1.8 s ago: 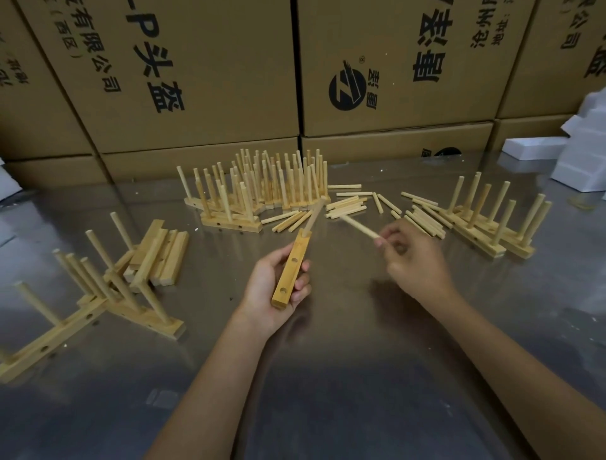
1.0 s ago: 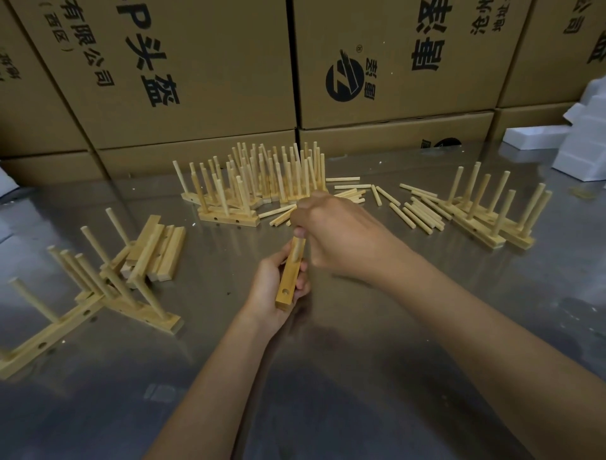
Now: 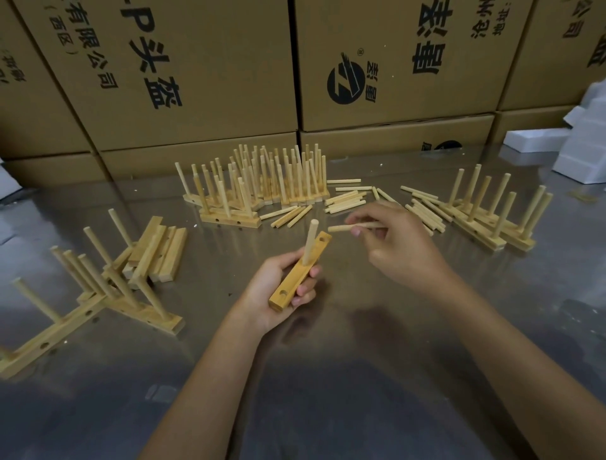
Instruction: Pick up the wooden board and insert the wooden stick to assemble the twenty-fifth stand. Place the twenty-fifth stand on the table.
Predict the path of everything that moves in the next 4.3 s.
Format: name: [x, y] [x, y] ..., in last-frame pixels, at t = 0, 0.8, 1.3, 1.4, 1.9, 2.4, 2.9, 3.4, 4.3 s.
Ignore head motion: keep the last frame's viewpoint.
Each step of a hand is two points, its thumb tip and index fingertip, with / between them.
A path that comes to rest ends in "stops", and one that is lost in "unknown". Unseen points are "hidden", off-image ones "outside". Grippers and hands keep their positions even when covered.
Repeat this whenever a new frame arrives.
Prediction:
wooden board with three holes: [299, 271] [285, 269] [267, 260] [268, 259] [268, 260] [268, 267] [264, 273] [261, 261] [234, 229]
round wooden stick: [354, 227] [302, 210] [264, 203] [266, 202] [266, 203] [272, 196] [259, 204] [247, 198] [203, 197]
round wooden stick: [310, 241] [287, 232] [264, 224] [265, 224] [266, 223] [272, 217] [262, 220] [256, 218] [233, 202]
round wooden stick: [301, 215] [297, 219] [295, 221] [294, 224] [320, 221] [265, 249] [255, 248] [257, 245] [252, 209]
left hand: [306, 253]/[318, 259] [291, 253]/[307, 247] [266, 241]/[277, 240] [267, 241]/[277, 241] [267, 243]/[278, 240] [272, 252]/[273, 253] [269, 254]/[273, 256] [257, 248]/[272, 255] [223, 244]/[211, 237]
right hand: [357, 228]/[347, 226] [308, 230]/[305, 200] [302, 228]/[293, 223] [303, 229]/[298, 228] [322, 230]/[320, 227] [272, 244]/[262, 240] [258, 252]/[265, 255] [244, 278]/[278, 290] [256, 243]/[272, 250]

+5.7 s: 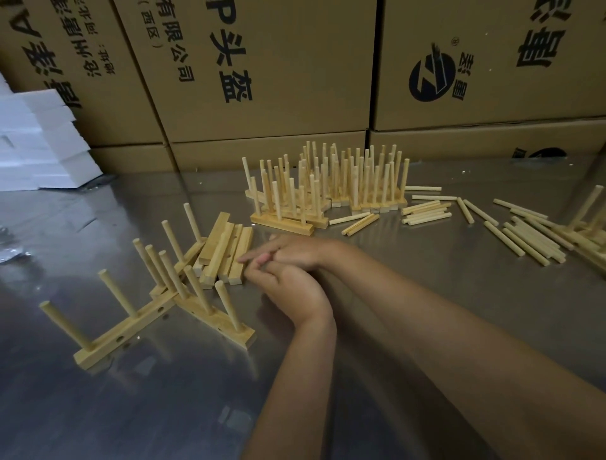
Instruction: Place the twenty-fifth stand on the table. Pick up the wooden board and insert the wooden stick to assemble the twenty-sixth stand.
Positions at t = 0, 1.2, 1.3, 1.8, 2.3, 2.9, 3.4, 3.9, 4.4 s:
wooden board with three holes: [241, 254] [388, 285] [391, 285] [388, 285] [386, 282] [410, 295] [433, 308] [429, 312] [433, 320]
round wooden stick: hidden hidden hidden [491, 251] [491, 293] [521, 267] [499, 284] [498, 288] [494, 293]
round wooden stick: hidden hidden hidden hidden [556, 311] outside outside outside [575, 310]
left hand: [266, 267]/[269, 253] [389, 266]/[369, 247] [392, 263]/[375, 244] [387, 263]/[372, 249] [377, 269]/[379, 247] [420, 256]/[426, 245] [453, 269]/[459, 248] [453, 270]/[460, 259] [462, 280]/[469, 265]
right hand: [262, 266]/[241, 262] [462, 260]/[456, 248] [501, 235]/[511, 215] [503, 278]/[485, 270] [490, 298]/[498, 292] [526, 273]/[518, 264] [498, 292]/[487, 282] [493, 296]/[475, 274] [501, 300]/[503, 309]

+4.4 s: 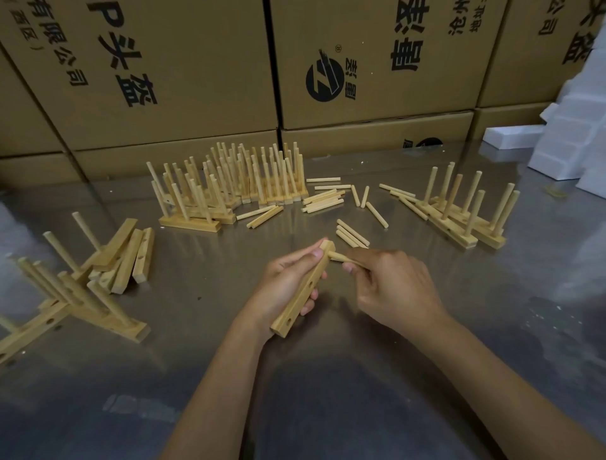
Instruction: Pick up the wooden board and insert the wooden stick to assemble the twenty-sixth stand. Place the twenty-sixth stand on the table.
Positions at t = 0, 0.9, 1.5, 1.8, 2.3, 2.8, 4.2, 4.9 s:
wooden board with three holes: [303, 288] [261, 266] [263, 267] [266, 267] [255, 264] [249, 264] [234, 264] [199, 239]
round wooden stick: [346, 259] [287, 217] [296, 223] [302, 227] [268, 211] [260, 206] [235, 203] [162, 213]
round wooden stick: [339, 258] [333, 260] [261, 259] [267, 260] [268, 234] [257, 231] [230, 228] [183, 218]
round wooden stick: [347, 240] [347, 240] [347, 240] [347, 240] [347, 240] [334, 243] [238, 256] [213, 218]
round wooden stick: [351, 236] [351, 236] [351, 236] [351, 236] [351, 236] [337, 239] [347, 246] [347, 246]
left hand: [322, 252]/[331, 240] [258, 235]/[264, 223] [260, 239]/[268, 227] [266, 239]/[269, 221] [249, 241]/[261, 229] [243, 242]/[255, 232] [230, 244]/[245, 250] [221, 247]/[194, 237]
right hand: [350, 264]/[352, 271] [345, 257]/[344, 250] [278, 260]/[265, 258] [283, 257]/[271, 261] [336, 204]/[331, 197] [350, 245]/[348, 244] [217, 293]/[263, 297] [229, 244]/[235, 242]

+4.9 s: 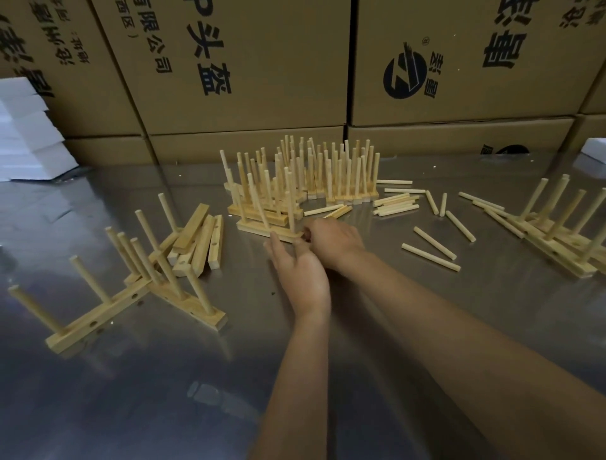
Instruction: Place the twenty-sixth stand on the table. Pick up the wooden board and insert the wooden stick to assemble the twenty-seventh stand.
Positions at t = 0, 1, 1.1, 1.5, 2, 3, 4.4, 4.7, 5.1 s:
wooden board with three holes: [216, 241] [237, 241] [248, 247] [317, 243] [321, 265] [342, 285] [331, 275] [324, 272] [324, 274]
round wooden stick: [431, 257] [431, 257] [431, 257] [431, 257] [428, 256] [394, 252] [363, 226] [358, 226] [363, 231]
round wooden stick: [435, 243] [435, 243] [435, 243] [435, 243] [435, 243] [435, 243] [432, 241] [378, 253] [368, 266]
right hand: [301, 240]/[307, 240] [256, 255]/[256, 253] [268, 256]/[277, 254] [344, 267]/[339, 283] [434, 262]/[435, 256] [397, 256]/[389, 251] [444, 251]/[443, 250] [406, 258]/[386, 254] [375, 269]/[362, 264]

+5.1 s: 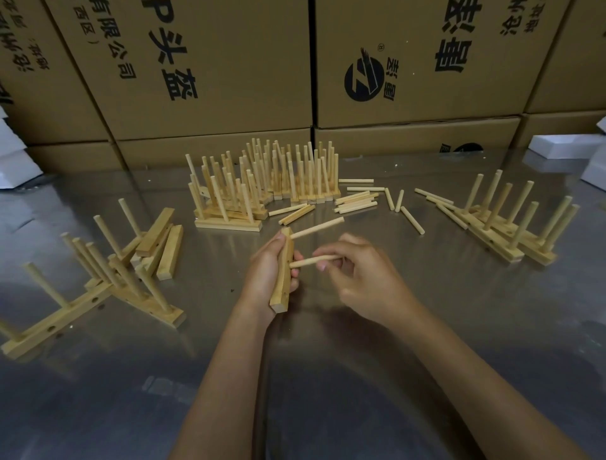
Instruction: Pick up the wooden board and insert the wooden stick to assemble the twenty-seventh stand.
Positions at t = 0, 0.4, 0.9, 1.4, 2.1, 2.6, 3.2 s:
wooden board with three holes: [282, 270] [289, 274] [295, 273] [272, 264] [279, 263] [285, 267] [286, 268]
round wooden stick: [317, 228] [330, 235] [334, 233] [287, 207] [294, 206] [303, 212] [304, 214]
round wooden stick: [315, 260] [318, 267] [328, 266] [290, 231] [298, 233] [309, 241] [311, 243]
round wooden stick: [413, 220] [413, 220] [413, 220] [410, 217] [308, 270] [289, 291] [294, 290]
left hand: [285, 236]/[297, 233] [294, 237]/[302, 233] [295, 234]/[301, 222] [269, 235]/[284, 236] [271, 231]/[286, 232] [275, 233]/[286, 222] [273, 234]/[281, 223]
right hand: [322, 262]/[311, 258] [315, 266]/[304, 265] [316, 256]/[319, 265] [403, 221]/[427, 217] [330, 277]/[310, 269] [322, 288]/[299, 293] [319, 295]/[300, 291]

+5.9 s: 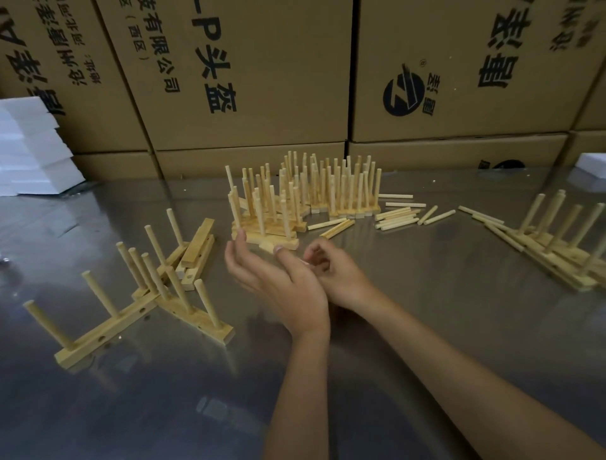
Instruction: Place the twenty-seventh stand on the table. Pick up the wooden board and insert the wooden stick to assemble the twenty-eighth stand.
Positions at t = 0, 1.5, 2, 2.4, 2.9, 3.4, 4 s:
wooden board with three holes: [282, 251] [338, 282] [335, 281] [346, 291] [356, 301] [343, 291] [326, 285]
round wooden stick: hidden [382, 231] [385, 256] [395, 269] [400, 272] [381, 247] [354, 238]
round wooden stick: hidden [386, 223] [379, 249] [396, 256] [396, 256] [396, 256] [352, 272]
left hand: [275, 251]/[242, 231] [324, 239]/[336, 261] [322, 240]/[335, 261] [357, 253]/[369, 247] [375, 264]/[387, 248] [346, 248]/[355, 240] [321, 248]/[332, 252]
right hand: [309, 265]/[304, 260] [392, 231]/[394, 233] [404, 259]/[396, 255] [390, 271]/[382, 261] [399, 272]/[385, 272] [420, 230]/[414, 238] [377, 283]/[353, 270]

